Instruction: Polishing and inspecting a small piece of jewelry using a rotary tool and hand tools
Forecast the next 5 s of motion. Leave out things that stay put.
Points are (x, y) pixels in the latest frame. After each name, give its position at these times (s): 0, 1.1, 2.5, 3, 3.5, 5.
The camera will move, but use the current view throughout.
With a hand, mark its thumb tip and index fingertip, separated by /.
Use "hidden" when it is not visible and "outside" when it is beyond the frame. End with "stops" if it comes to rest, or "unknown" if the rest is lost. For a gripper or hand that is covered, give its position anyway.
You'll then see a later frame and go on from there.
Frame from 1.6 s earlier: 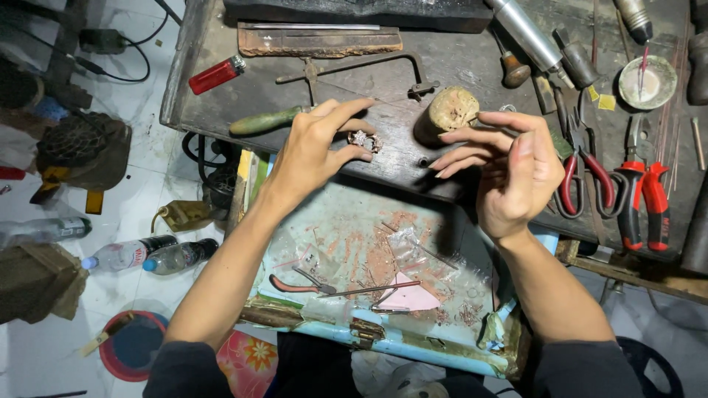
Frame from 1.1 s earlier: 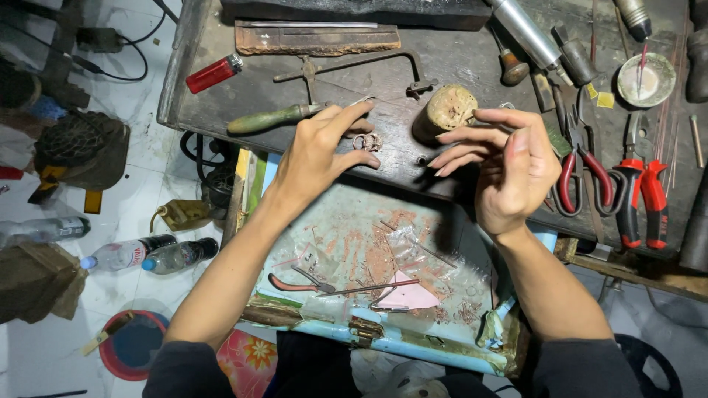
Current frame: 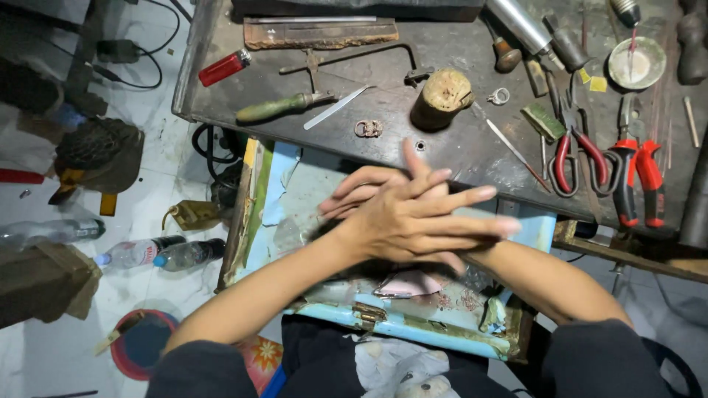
small ornate ring: (363, 129) (363, 129) (395, 142) (394, 139) (385, 134) (373, 124)
small ornate ring: (375, 129) (375, 129) hidden hidden hidden (379, 146)
small green brush: (542, 122) (540, 111) (405, 142) (401, 144) (398, 138) (391, 143)
left hand: (441, 206)/(458, 180) (363, 152)/(359, 112) (393, 148)/(402, 135) (389, 149)/(396, 130) (385, 145)/(387, 125) (394, 158)/(383, 138)
right hand: (439, 134)/(365, 173) (538, 124)/(550, 104) (422, 164)/(416, 140) (421, 193)/(411, 141) (412, 157)/(406, 140) (407, 156)/(398, 143)

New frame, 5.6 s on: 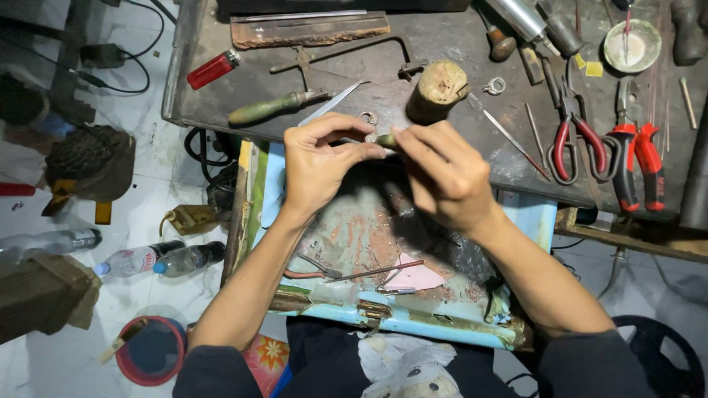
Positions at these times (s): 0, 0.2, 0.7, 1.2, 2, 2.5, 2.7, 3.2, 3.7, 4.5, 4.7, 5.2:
small ornate ring: (372, 139) (371, 140) (375, 134) (373, 131) (375, 133) (381, 141) (367, 132) (348, 128) stops
small green brush: (388, 140) (421, 128) (410, 129) (402, 129) (392, 129) (396, 136) (465, 108) (475, 141) (482, 136) (499, 127) stops
left hand: (384, 147)/(370, 127) (381, 148)/(367, 126) (378, 141)/(369, 120) (370, 131)/(371, 111) (384, 141)/(380, 121) (382, 142)/(387, 124) (372, 136)/(372, 114) (345, 129)/(341, 100) (340, 160)/(342, 156) (383, 185)/(389, 179) stops
right hand: (411, 157)/(396, 139) (431, 141)/(427, 126) (425, 144)/(415, 129) (422, 145)/(411, 129) (402, 141)/(399, 127) (409, 149)/(398, 133) (470, 117)/(473, 103) (484, 149)/(482, 137) (487, 150)/(486, 143) (445, 176)/(448, 161) (466, 184)/(460, 180) (462, 139)/(470, 141)

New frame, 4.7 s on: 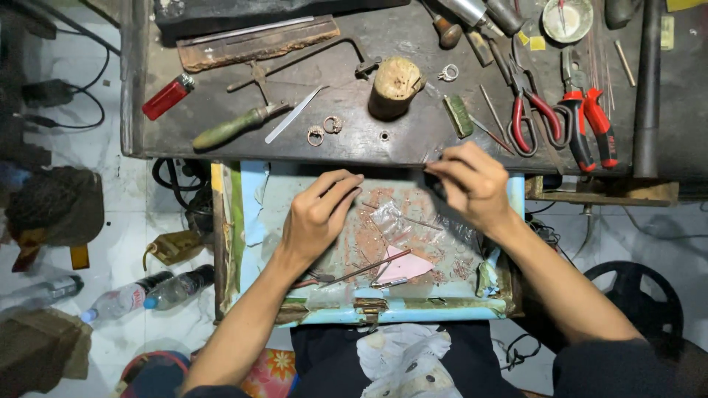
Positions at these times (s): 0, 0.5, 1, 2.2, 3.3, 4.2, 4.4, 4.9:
wide silver ring: (448, 73) (448, 73) (444, 73) (386, 130) stops
left hand: (358, 189)/(363, 182) (358, 190)/(362, 183) (361, 199)/(362, 186) (380, 127)/(374, 126) (384, 140)/(379, 117) (385, 143)/(382, 122) (387, 139)/(385, 121) (382, 138)/(380, 113)
right hand: (435, 171)/(429, 168) (424, 129)/(432, 130) (444, 67)/(454, 75) (392, 135)/(398, 132) stops

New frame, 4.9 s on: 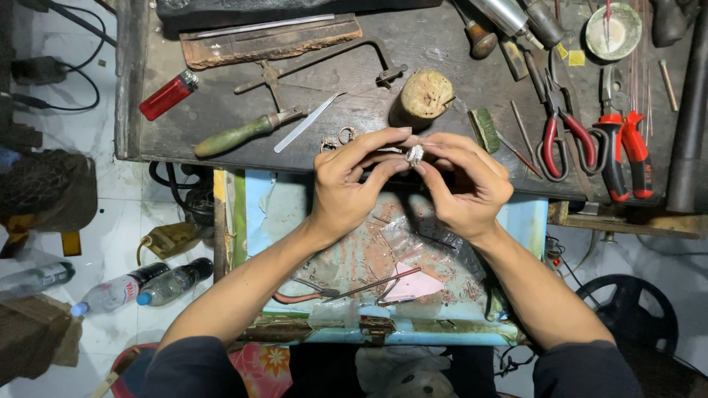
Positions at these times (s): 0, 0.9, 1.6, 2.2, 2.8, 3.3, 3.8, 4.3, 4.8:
wide silver ring: (415, 155) (415, 152) (415, 154) (414, 159) (412, 158) (393, 147) (392, 164) (384, 163) (381, 160)
small green brush: (485, 129) (485, 129) (485, 129) (485, 129) (485, 129) (485, 129) (411, 164) (409, 154) (403, 155)
left hand: (406, 160)/(406, 133) (406, 154)/(405, 124) (406, 157)/(401, 124) (415, 165)/(408, 128) (410, 164)/(404, 133) (405, 157)/(391, 134) (402, 164)/(398, 154) (389, 163)/(368, 152) (392, 159)/(368, 150)
right hand: (414, 158)/(425, 150) (428, 152)/(429, 152) (420, 160)/(425, 152) (419, 159)/(425, 157) (416, 159)/(422, 157) (462, 146)/(503, 120) (427, 167)/(416, 154) (421, 172)/(420, 145) (412, 167)/(407, 147)

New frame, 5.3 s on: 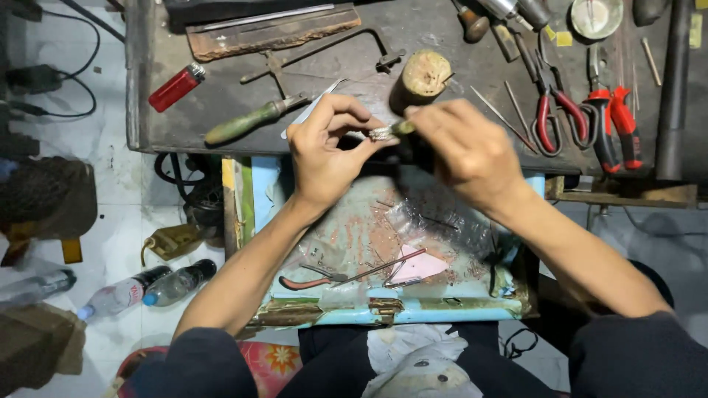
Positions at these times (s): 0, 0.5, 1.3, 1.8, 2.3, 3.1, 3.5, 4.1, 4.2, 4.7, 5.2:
wide silver ring: (379, 134) (381, 129) (385, 129) (391, 124) (390, 127) (394, 127) (393, 123) (393, 125) (393, 121) (396, 123) (390, 115)
small green brush: (404, 127) (411, 124) (419, 106) (418, 108) (415, 116) (415, 115) (412, 122) (409, 113) (418, 112) (422, 111) (436, 105)
left hand: (390, 134)/(364, 119) (391, 134)/(365, 116) (397, 138)/(385, 119) (397, 135)/(396, 108) (393, 137)/(391, 114) (397, 133)/(399, 119) (394, 129)/(396, 115) (387, 123)/(392, 117) (384, 122)/(391, 116) (392, 123)/(398, 110) (388, 118)/(393, 96)
right hand: (425, 131)/(411, 118) (433, 165)/(421, 116) (441, 119)/(428, 101) (444, 112)/(425, 96) (435, 122)/(424, 109) (445, 117)/(422, 102) (435, 129)/(412, 117) (419, 141)/(416, 100) (421, 128)/(428, 103) (442, 125)/(428, 111) (458, 112)/(440, 106)

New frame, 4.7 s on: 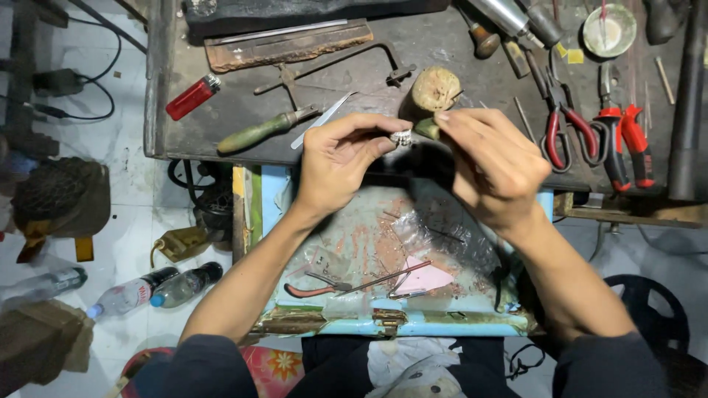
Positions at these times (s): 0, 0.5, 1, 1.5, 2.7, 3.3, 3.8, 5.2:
wide silver ring: (402, 138) (396, 130) (397, 139) (397, 138) (446, 64) stops
small green brush: (427, 128) (442, 122) (415, 136) (407, 144) (517, 84) hidden hidden hidden
dark metal hand file: (537, 74) (537, 74) (537, 74) (537, 74) (575, 2) (474, 62) (463, 69) (461, 64)
left hand: (398, 138)/(404, 125) (394, 134)/(400, 112) (397, 151)/(395, 131) (394, 148)/(395, 131) (445, 69)/(453, 57) (440, 63)/(458, 57) (441, 66)/(455, 57) (447, 63)/(455, 66)
right hand: (447, 142)/(433, 128) (464, 129)/(445, 123) (424, 172)/(419, 128) (414, 177)/(416, 131) (582, 19)/outside (479, 91)/(477, 70) (466, 94)/(466, 71) (467, 95)/(481, 85)

